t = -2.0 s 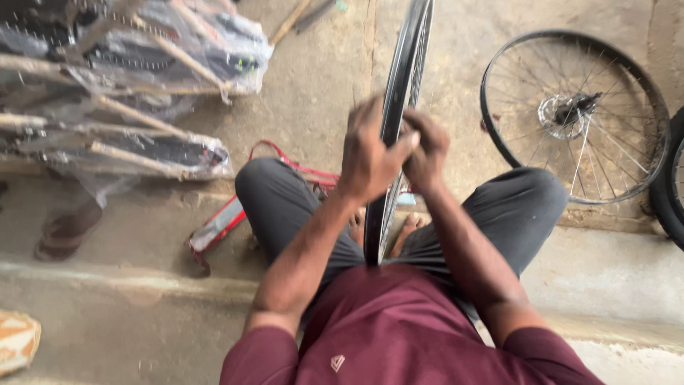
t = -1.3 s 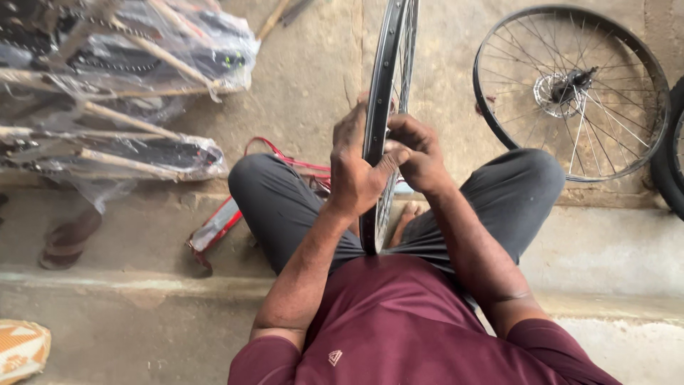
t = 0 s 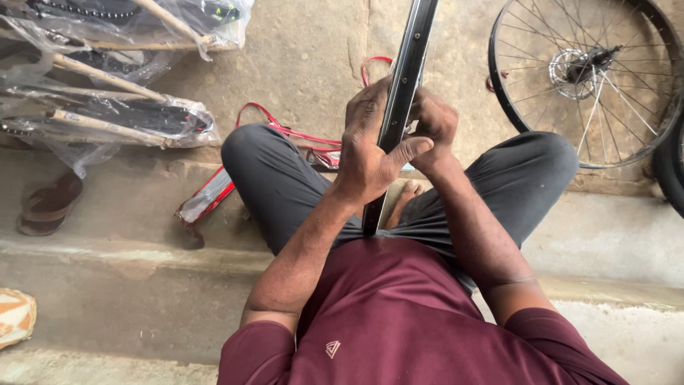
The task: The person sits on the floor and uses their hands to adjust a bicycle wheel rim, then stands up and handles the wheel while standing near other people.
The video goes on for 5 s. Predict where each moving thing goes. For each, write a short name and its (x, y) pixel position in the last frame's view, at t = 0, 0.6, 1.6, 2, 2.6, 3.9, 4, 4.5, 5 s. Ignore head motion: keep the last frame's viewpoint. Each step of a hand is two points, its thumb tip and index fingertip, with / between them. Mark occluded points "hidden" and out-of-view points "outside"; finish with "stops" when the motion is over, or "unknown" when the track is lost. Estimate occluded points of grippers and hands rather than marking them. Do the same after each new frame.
black spoked bicycle wheel rim: (398, 94) (395, 90) (405, 68) (400, 72) (411, 74) (399, 90) stops
left hand: (431, 151)/(395, 80) (414, 138)/(392, 81) (417, 114)/(387, 53) (414, 103)/(377, 38) (429, 118)/(401, 53) (413, 121)/(382, 66) (423, 110)/(381, 50) (424, 108)/(402, 55) (434, 123)/(388, 55)
right hand: (389, 119)/(410, 122) (406, 113)/(405, 108) (392, 111)/(386, 88) (389, 111)/(389, 98) (404, 114)/(385, 89) (401, 79)/(388, 68) (399, 76)/(383, 66) (390, 106)/(391, 97) (388, 99)/(387, 90)

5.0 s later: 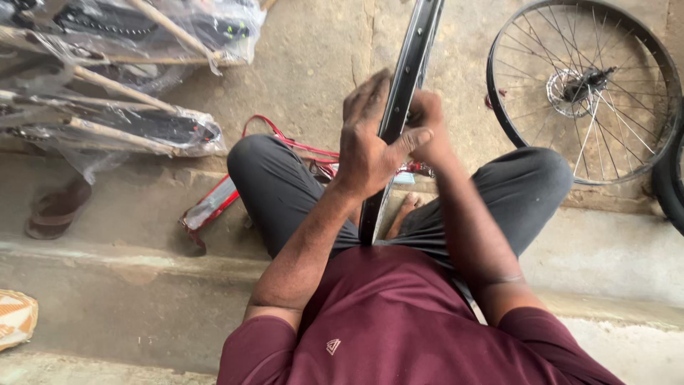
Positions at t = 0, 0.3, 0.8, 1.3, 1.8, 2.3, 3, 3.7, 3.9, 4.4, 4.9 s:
small round metal spoke key: hidden hidden (401, 156) (404, 119) (405, 111) (405, 103) hidden hidden hidden (430, 122) (394, 121)
left hand: (430, 138)/(387, 73) (440, 140)/(396, 75) (416, 164)/(391, 113) (411, 135)/(381, 83) (418, 137)/(380, 76) (426, 131)/(389, 73) (428, 144)/(389, 88) (431, 142)/(397, 92) (425, 139)/(384, 84) (410, 158)/(394, 119) (409, 142)/(373, 94)
right hand: (387, 115)/(387, 106) (401, 106)/(414, 99) (390, 149)/(397, 140) (403, 124)/(401, 118) (400, 100)/(388, 86) (390, 112)/(399, 95) (410, 130)/(405, 109) (403, 124)/(397, 96) (394, 104)/(403, 111) (429, 132)/(427, 121) (398, 123)/(387, 113)

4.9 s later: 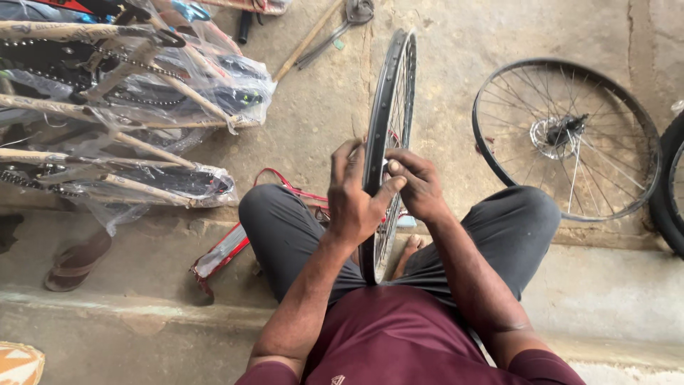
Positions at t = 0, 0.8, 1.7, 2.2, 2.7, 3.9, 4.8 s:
left hand: (400, 181)/(367, 142) (407, 175)/(387, 138) (418, 188)/(387, 136) (400, 199)/(383, 161) (409, 173)/(382, 131) (416, 185)/(392, 143) (388, 194)/(367, 156)
right hand: (392, 167)/(382, 158) (387, 178)/(390, 164) (391, 170)/(401, 167) (391, 167)/(393, 159) (390, 155)/(378, 146) (400, 180)/(387, 166) (382, 179)/(384, 168)

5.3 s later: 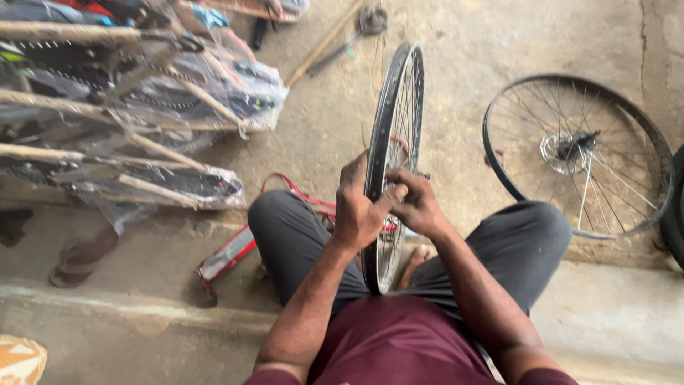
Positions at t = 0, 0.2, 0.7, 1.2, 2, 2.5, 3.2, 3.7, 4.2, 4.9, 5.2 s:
black spoked bicycle wheel rim: (392, 166) (393, 161) (402, 159) (403, 157) (395, 163) (396, 159) (400, 165) stops
left hand: (405, 190)/(378, 149) (409, 190)/(382, 145) (427, 192)/(397, 144) (422, 187)/(399, 150) (426, 200)/(383, 142) (412, 191)/(382, 145) (426, 203)/(387, 156) (430, 208)/(390, 159) (423, 204)/(383, 161) (419, 174)/(386, 136) (418, 180)/(391, 142)
right hand: (382, 198)/(381, 177) (383, 184)/(392, 183) (390, 186)/(390, 168) (391, 183)/(388, 162) (408, 160)/(397, 147) (392, 181)/(390, 171) (403, 181)/(396, 161) (404, 180)/(408, 171) (393, 183)/(388, 160) (399, 169)/(398, 150) (402, 177)/(402, 164)

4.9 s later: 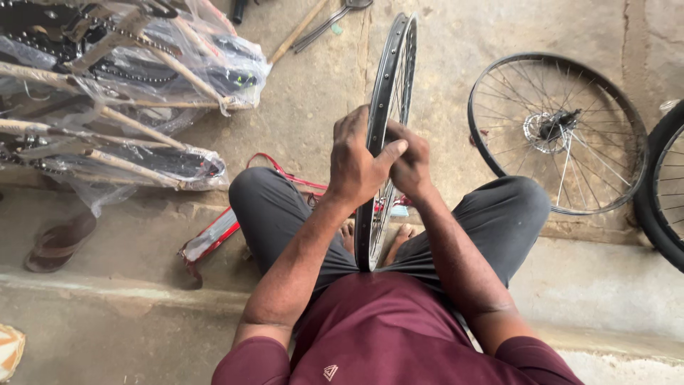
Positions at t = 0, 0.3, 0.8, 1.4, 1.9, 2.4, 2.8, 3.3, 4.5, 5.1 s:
black spoked bicycle wheel rim: (385, 139) (387, 140) (392, 136) (383, 139) (394, 118) (410, 104) (414, 92) (406, 95) (398, 107) (382, 121)
small round metal spoke key: hidden hidden (394, 162) (383, 149) (396, 129) (409, 111) hidden hidden hidden (382, 124)
left hand: (403, 144)/(369, 106) (402, 150)/(375, 111) (375, 185)/(378, 161) (363, 178)/(360, 152) (374, 123)/(372, 104) (396, 95)/(396, 79) (405, 86)/(404, 69) (388, 87)/(388, 72) (377, 111)/(377, 92) (377, 130)/(357, 92)
right hand: (384, 142)/(382, 122) (387, 151)/(387, 137) (391, 165)/(391, 156) (383, 159)/(378, 143) (398, 137)/(400, 131) (406, 115)/(404, 100) (411, 114)/(413, 102) (399, 110)/(397, 97) (389, 111)/(383, 107) (383, 133)/(387, 122)

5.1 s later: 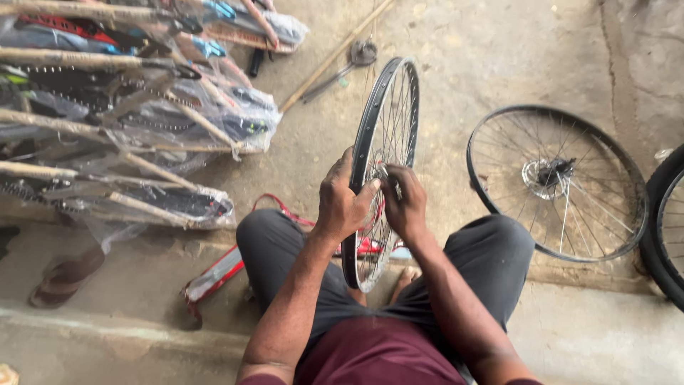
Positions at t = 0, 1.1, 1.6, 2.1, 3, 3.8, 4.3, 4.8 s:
black spoked bicycle wheel rim: (382, 171) (388, 174) (388, 178) (384, 182) (397, 184) (389, 177) stops
small round metal spoke key: (382, 173) hidden hidden (387, 170) hidden (403, 178) (400, 188) hidden
left hand: (376, 181)/(357, 146) (402, 201)/(378, 161) (405, 206)/(376, 158) (396, 195)/(364, 151) (423, 212)/(391, 159) (397, 221)/(374, 176) (413, 206)/(377, 155) (419, 199)/(385, 150)
right hand: (383, 181)/(386, 172) (385, 191)/(384, 184) (390, 200)/(385, 181) (385, 178)/(381, 167) (399, 177)/(412, 189) (396, 182)/(400, 173) (386, 184)/(395, 179) (394, 186)/(403, 172)

